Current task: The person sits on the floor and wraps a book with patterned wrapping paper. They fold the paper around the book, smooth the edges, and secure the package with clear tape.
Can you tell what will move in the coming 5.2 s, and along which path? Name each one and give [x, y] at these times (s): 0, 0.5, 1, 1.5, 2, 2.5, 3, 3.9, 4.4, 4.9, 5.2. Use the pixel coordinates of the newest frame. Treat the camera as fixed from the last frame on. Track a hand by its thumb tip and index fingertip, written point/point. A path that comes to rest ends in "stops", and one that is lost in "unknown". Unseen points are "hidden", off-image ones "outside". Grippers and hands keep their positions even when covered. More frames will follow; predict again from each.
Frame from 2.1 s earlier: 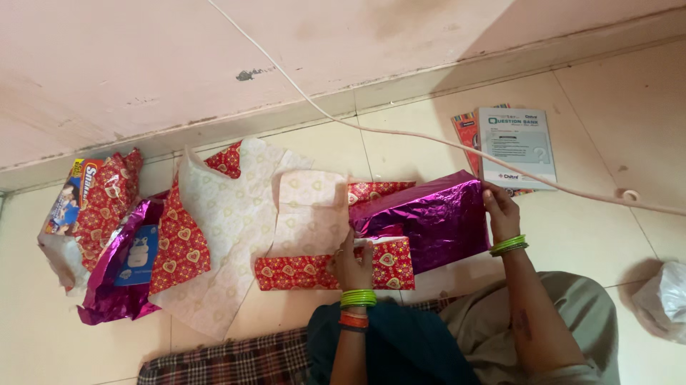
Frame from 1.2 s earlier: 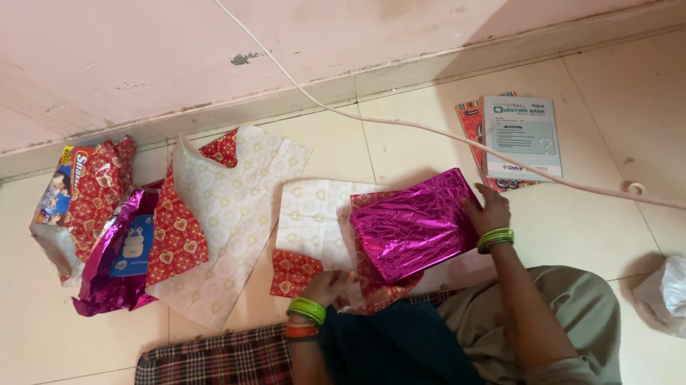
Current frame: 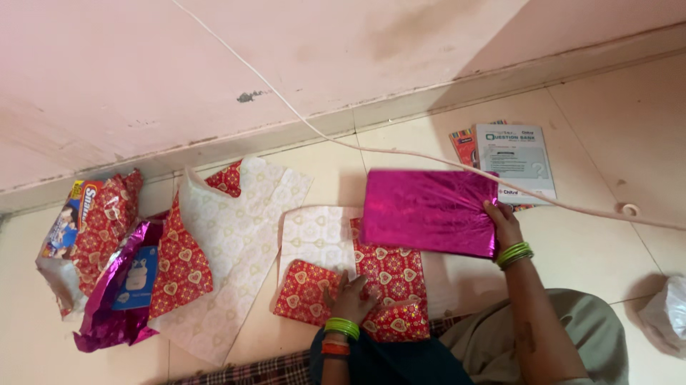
magenta foil-wrapped box: [429, 212] [419, 164] [425, 151] [431, 158] [431, 158] [431, 158] [431, 158] [457, 150] [492, 141] stops
Question Bank book: [516, 163] [516, 163] [516, 163] [520, 167] [522, 168] [549, 198] [588, 252] [583, 259] stops
red music notebook: [465, 150] [465, 150] [465, 150] [465, 150] [477, 152] [499, 180] [527, 220] [527, 232] stops
left hand: [376, 294]/[362, 277] [378, 294]/[366, 277] [381, 294]/[368, 277] [374, 294]/[364, 279] [374, 297]/[363, 282] [372, 299]/[363, 283] [356, 295]/[349, 278] [351, 293]/[342, 276] [349, 293]/[340, 277] [306, 309]/[315, 290] [310, 304]/[308, 300]
right hand: [487, 204]/[486, 201] [439, 217]/[480, 194] [414, 208]/[403, 184] [483, 195]/[497, 175] [485, 199]/[493, 182] [512, 231]/[512, 214] [520, 277]/[520, 266] [432, 206]/[430, 179] [460, 195]/[461, 165] [428, 290]/[426, 262] [416, 293]/[427, 266]

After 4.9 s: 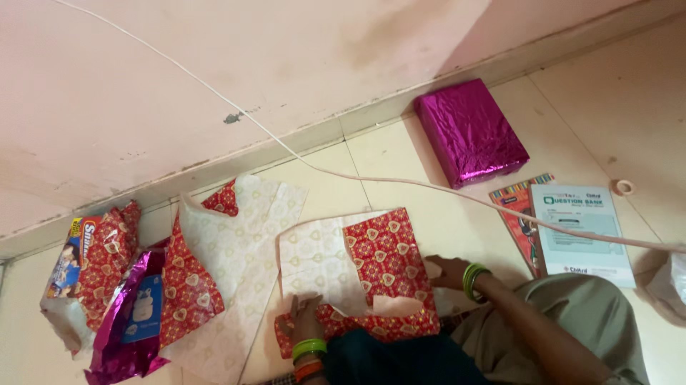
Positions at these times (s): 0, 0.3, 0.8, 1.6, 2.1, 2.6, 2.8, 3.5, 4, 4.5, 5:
red heart-patterned wrapping paper sheet: [354, 278] [356, 275] [359, 224] [379, 234] [368, 227] [382, 207] [376, 208] [364, 227] [357, 230] stops
left hand: [314, 317]/[320, 297] [317, 313]/[314, 308] [325, 283]/[325, 277] [365, 302]/[352, 302] [331, 290]/[319, 287] [327, 277]/[315, 283] [308, 285]/[298, 293] [294, 304]/[284, 303] [304, 299]/[280, 289] [322, 301]/[304, 287] [214, 305]/[191, 312]
right hand: [430, 284]/[426, 257] [420, 289]/[428, 261] [430, 228]/[434, 200] [409, 290]/[396, 271] [431, 241]/[427, 229] [485, 208]/[488, 185] [485, 211]/[488, 188] [413, 253]/[414, 224] [390, 280]/[391, 252] [371, 284]/[371, 256] [369, 281]/[366, 254]

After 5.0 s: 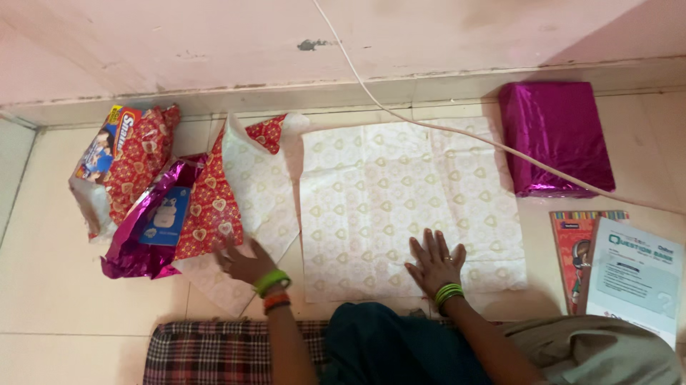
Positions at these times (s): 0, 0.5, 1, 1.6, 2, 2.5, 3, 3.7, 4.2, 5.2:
torn red heart-patterned wrapping paper sheet: [244, 209] [248, 210] [240, 205] [200, 197] [149, 184] [225, 174] stops
Question Bank book: [635, 278] [635, 278] [635, 278] [635, 278] [635, 278] [635, 278] [635, 278] [632, 282] [633, 281] [470, 261]
left hand: [251, 238]/[228, 237] [219, 237]/[197, 241] [205, 241]/[168, 243] [88, 232]/[100, 234] [154, 276]/[127, 286] [233, 215]/[202, 236] [423, 275]/[403, 248] [419, 283]/[403, 249] [421, 281]/[405, 247] [387, 259]/[394, 256]
right hand: [407, 264]/[413, 237] [411, 266]/[414, 239] [410, 263]/[414, 237] [411, 262]/[415, 235] [410, 262]/[414, 235] [408, 264]/[413, 237] [419, 269]/[421, 242] [589, 265]/[603, 265] [598, 270]/[608, 268] [560, 276]/[567, 228]

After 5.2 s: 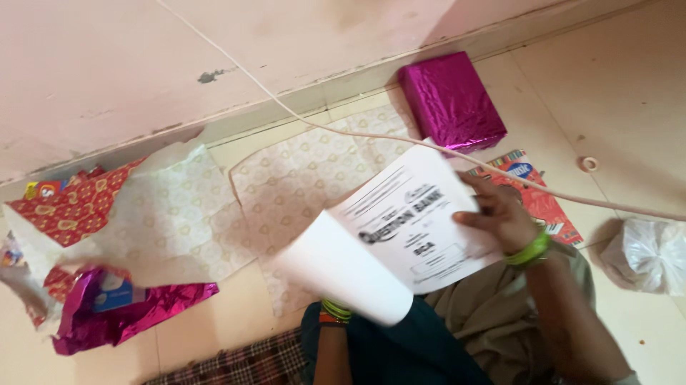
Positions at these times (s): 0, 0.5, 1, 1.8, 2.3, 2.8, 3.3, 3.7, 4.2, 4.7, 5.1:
Question Bank book: [402, 230] [360, 261] [352, 258] [359, 257] [352, 247] [352, 249] [348, 247] [363, 213] [359, 192] [355, 207] [345, 207]
left hand: [333, 253]/[342, 249] [322, 254]/[346, 239] [320, 251]/[346, 238] [330, 252]/[344, 244] [317, 255]/[332, 241] [316, 257]/[330, 243] [319, 260]/[332, 243] [380, 249]/[359, 230] [380, 284]/[376, 254] [379, 287]/[375, 258] [378, 289]/[375, 261]
right hand: [457, 217]/[453, 175] [360, 288]/[353, 261] [345, 285]/[344, 261] [373, 239]/[371, 244] [462, 177]/[461, 174] [460, 199]/[464, 191] [366, 286]/[361, 244] [415, 221]/[400, 208] [391, 202]/[389, 194] [389, 216]/[392, 197] [383, 211]/[383, 192]

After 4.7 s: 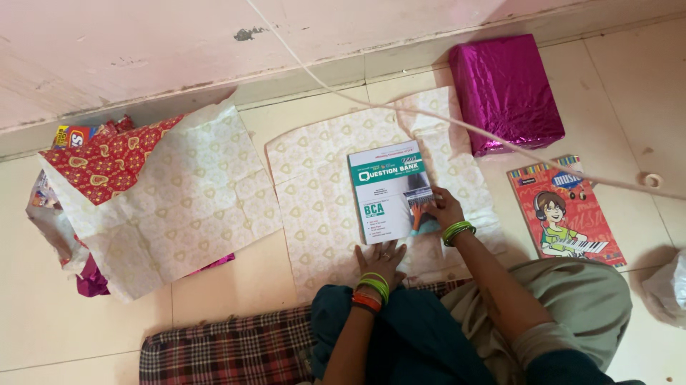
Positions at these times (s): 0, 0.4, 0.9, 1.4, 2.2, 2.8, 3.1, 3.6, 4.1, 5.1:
small piece of clear tape: hidden hidden hidden hidden hidden hidden [412, 227] [401, 240] stops
left hand: [403, 276]/[403, 246] [401, 277]/[402, 249] [386, 250]/[368, 225] [385, 247]/[364, 222] [384, 243]/[363, 223] [379, 240]/[370, 227] [393, 243]/[380, 225] [395, 242]/[396, 241] [394, 239]/[398, 228] [381, 236]/[383, 235]
right hand: [424, 206]/[429, 186] [418, 199]/[421, 179] [418, 201]/[423, 183] [420, 205]/[424, 194] [420, 206]/[424, 196] [425, 206]/[428, 202] [420, 226]/[416, 228] [421, 233]/[413, 237] [417, 237]/[409, 237] [427, 228]/[411, 234]

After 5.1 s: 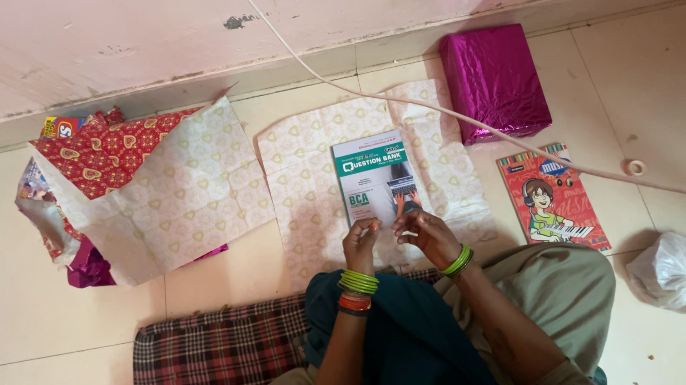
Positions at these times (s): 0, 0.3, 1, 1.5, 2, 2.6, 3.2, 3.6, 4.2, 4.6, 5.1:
red heart-patterned wrapping paper sheet: [375, 185] [375, 185] [375, 185] [375, 185] [375, 185] [375, 185] [374, 181] [375, 178] [344, 188] [344, 188] [348, 192]
small piece of clear tape: [394, 228] [390, 230] [399, 226] [485, 168] hidden hidden hidden hidden hidden hidden hidden
left hand: [376, 226]/[378, 225] [376, 226]/[376, 224] [382, 227]/[385, 229] [335, 228]/[334, 226] [341, 230]/[339, 228] [337, 229]/[336, 226] [303, 237]/[282, 239] [301, 232]/[286, 228] [383, 238]/[370, 218] [381, 237]/[371, 219] [375, 221]/[370, 219]
right hand: [421, 216]/[405, 222] [400, 229]/[395, 220] [408, 220]/[408, 220] [486, 170]/[486, 170] [520, 162]/[526, 159] [482, 192]/[488, 183] [459, 192]/[486, 174] [467, 186]/[481, 179] [411, 207]/[411, 202] [400, 215]/[398, 200] [409, 239]/[401, 221]

